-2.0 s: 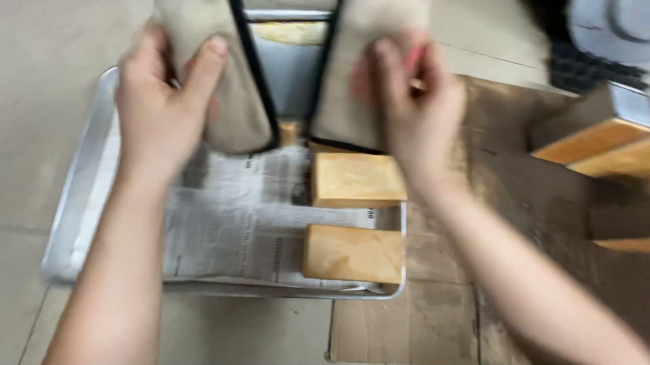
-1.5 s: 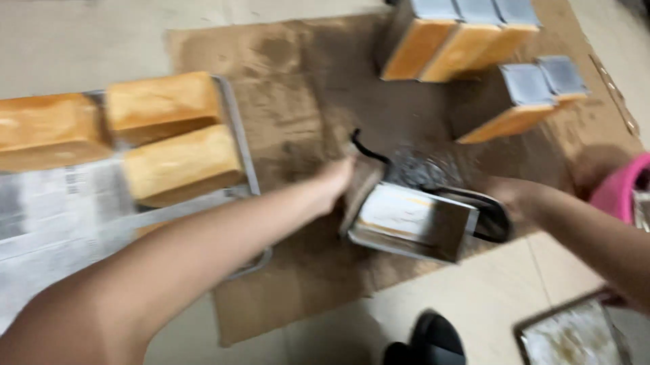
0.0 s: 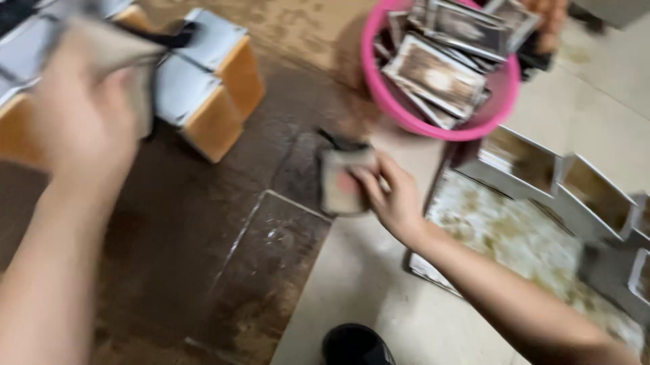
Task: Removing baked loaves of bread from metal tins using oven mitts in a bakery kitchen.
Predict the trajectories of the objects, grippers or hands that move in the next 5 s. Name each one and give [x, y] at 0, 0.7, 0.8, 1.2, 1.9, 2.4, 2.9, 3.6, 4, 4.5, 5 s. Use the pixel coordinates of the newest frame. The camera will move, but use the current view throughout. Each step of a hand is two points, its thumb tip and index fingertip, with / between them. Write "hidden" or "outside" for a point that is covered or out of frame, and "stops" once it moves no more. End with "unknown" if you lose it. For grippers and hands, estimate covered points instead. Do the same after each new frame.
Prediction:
beige pot holder with black trim and loop: [117, 71] [48, 258] [47, 239] [97, 269] outside outside outside outside [72, 353] outside [93, 268]
beige pot holder with black trim and red mark: [345, 180] [121, 148] [110, 149] [144, 189] [82, 262] outside outside outside [136, 236] [178, 305] [445, 273]
metal loaf tin: [193, 109] [102, 194] [95, 190] [148, 221] [116, 281] outside outside outside [159, 276] [160, 277] [494, 262]
golden bread loaf: [213, 127] [137, 210] [132, 206] [185, 228] [173, 286] outside outside outside stops
left hand: [114, 74]/[94, 45] [23, 253]/[37, 255] [21, 221]/[34, 221] [78, 256]/[96, 283] [9, 348]/[43, 359] outside outside outside [26, 357]/[62, 351] outside [72, 266]/[81, 270]
right hand: [360, 174]/[363, 156] [101, 128]/[124, 127] [86, 143]/[121, 141] [118, 185]/[149, 179] [32, 274]/[94, 239] outside outside outside [123, 224]/[143, 216] [172, 329]/[154, 321] [464, 290]/[458, 266]

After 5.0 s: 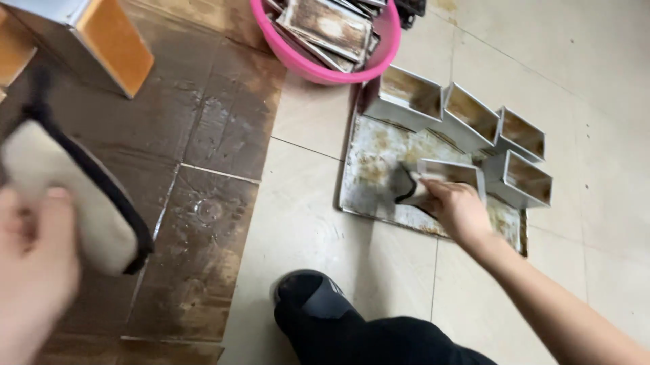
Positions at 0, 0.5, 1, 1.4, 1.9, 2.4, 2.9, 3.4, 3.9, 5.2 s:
beige pot holder with black trim and loop: [81, 198] [97, 243] [36, 288] outside [43, 290] [113, 266] hidden outside outside outside
beige pot holder with black trim and red mark: [414, 191] outside [74, 39] [80, 96] [114, 188] [163, 191] outside outside outside outside
metal loaf tin: [86, 43] [96, 7] [37, 119] [37, 135] [78, 241] [123, 234] outside outside outside outside
golden bread loaf: [115, 46] [155, 40] [101, 142] [102, 156] [141, 246] [186, 234] outside hidden hidden hidden
left hand: [59, 193]/[67, 202] [71, 239]/[88, 237] [13, 291]/[44, 300] outside [33, 277]/[54, 293] [101, 251]/[89, 268] unknown
right hand: [430, 202]/[425, 183] outside [55, 22]/[75, 23] [55, 88]/[87, 94] [100, 187]/[132, 180] [131, 185]/[156, 186] outside outside outside outside

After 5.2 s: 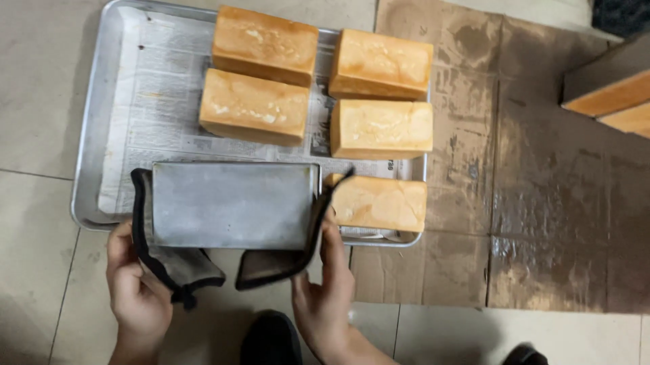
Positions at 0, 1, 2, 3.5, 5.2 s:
beige pot holder with black trim and loop: [162, 253] hidden [483, 193] [627, 303] [537, 149]
beige pot holder with black trim and red mark: [295, 248] [355, 142] [546, 295] outside [620, 73]
metal loaf tin: [234, 206] [285, 115] [564, 283] outside hidden
metal loaf tin: [604, 81] [604, 81] [604, 81] hidden [585, 99]
golden bread loaf: [607, 97] [607, 97] [607, 97] hidden [587, 110]
right hand: [299, 256]/[330, 219] [380, 148]/[397, 120] [542, 310]/[546, 288] outside [649, 57]/outside

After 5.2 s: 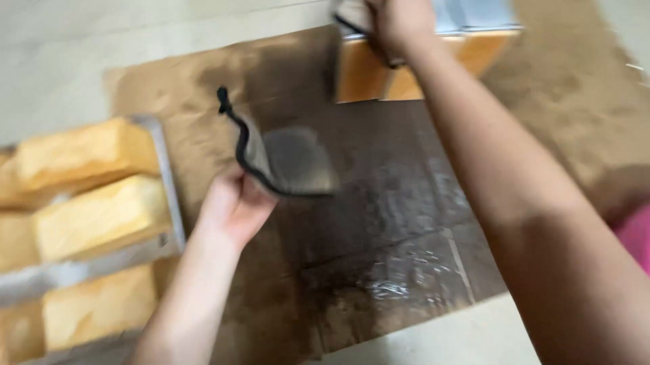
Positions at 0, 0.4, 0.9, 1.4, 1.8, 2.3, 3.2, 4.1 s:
beige pot holder with black trim and loop: [279, 157] [189, 115] [205, 141] [244, 143] [270, 189] [295, 213] [221, 255] outside
beige pot holder with black trim and red mark: [361, 25] [249, 127] [296, 70] [323, 109] [342, 161] [364, 183] [328, 146] outside
metal loaf tin: [361, 61] [297, 67] [286, 113] [287, 130] [309, 178] [332, 209] [263, 207] outside
golden bread loaf: [361, 73] [318, 83] [301, 126] [302, 158] [313, 206] [336, 236] [282, 230] outside
left hand: [249, 163]/[251, 163] [149, 112]/[162, 101] [184, 133]/[198, 141] [243, 138]/[237, 159] [276, 182]/[261, 198] [300, 202]/[292, 215] [220, 250]/[220, 273] outside
right hand: outside/[381, 3] [251, 116]/[233, 102] [287, 71]/[305, 61] [321, 97]/[335, 93] [335, 156]/[346, 160] [360, 174]/[376, 176] [325, 130]/[343, 140] outside

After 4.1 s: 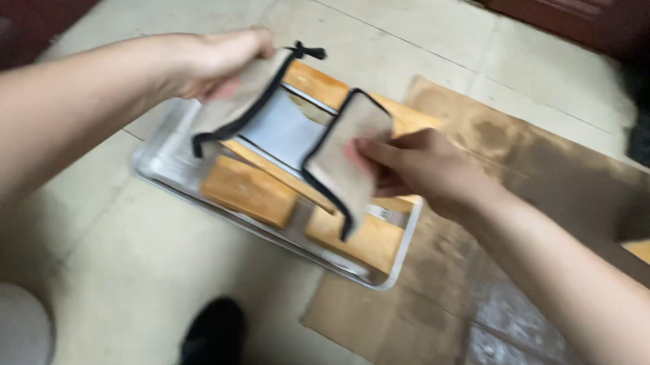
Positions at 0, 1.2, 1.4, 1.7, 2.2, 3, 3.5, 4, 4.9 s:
beige pot holder with black trim and loop: [244, 99] [59, 182] [25, 101] [290, 91] [480, 234] [537, 310] [540, 345] [461, 268] [491, 185]
beige pot holder with black trim and red mark: [347, 160] [174, 205] [146, 158] [407, 115] [549, 340] outside outside outside [553, 231]
metal loaf tin: [282, 132] [130, 165] [111, 93] [339, 108] [495, 308] outside outside hidden hidden
metal loaf tin: outside outside outside outside outside outside outside [629, 231] [507, 209]
golden bread loaf: [276, 174] hidden hidden [165, 144] stops
golden bread loaf: outside outside outside outside outside outside outside [616, 243] [489, 228]
left hand: [271, 55]/[259, 77] outside/[67, 166] outside/[22, 90] [282, 98]/[288, 97] [490, 231]/[483, 239] [538, 304]/[533, 304] [539, 332]/[533, 331] [461, 252]/[456, 253] [494, 177]/[478, 187]
right hand: [367, 140]/[365, 155] [167, 216]/[175, 204] [158, 165]/[179, 154] [432, 97]/[444, 118] [552, 339]/[552, 357] outside outside outside [560, 225]/[550, 235]

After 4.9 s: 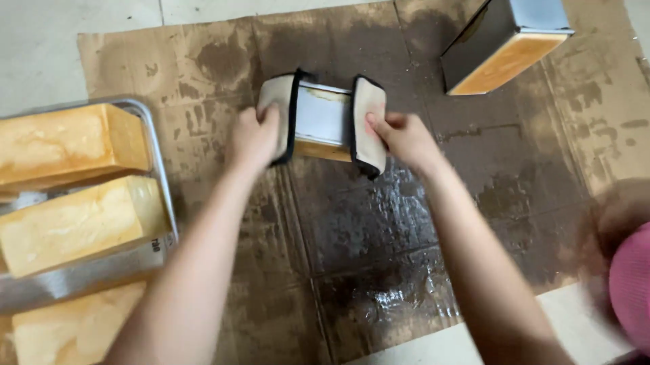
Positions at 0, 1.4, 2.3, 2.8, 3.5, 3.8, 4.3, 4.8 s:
beige pot holder with black trim and loop: [279, 117] [300, 254] [271, 246] [290, 255] outside outside outside outside
beige pot holder with black trim and red mark: [369, 124] [402, 237] [386, 226] [384, 244] outside outside outside outside
metal loaf tin: [323, 120] [433, 229] [326, 234] [336, 254] outside outside outside outside
golden bread loaf: [321, 151] hidden hidden [335, 291] outside outside outside outside
left hand: [273, 108]/[271, 127] [298, 233]/[300, 253] [284, 250]/[268, 249] [294, 250]/[285, 262] outside outside outside outside
right hand: [368, 116]/[370, 127] [423, 215]/[429, 204] [384, 220]/[389, 224] [375, 240]/[385, 233] outside outside outside outside

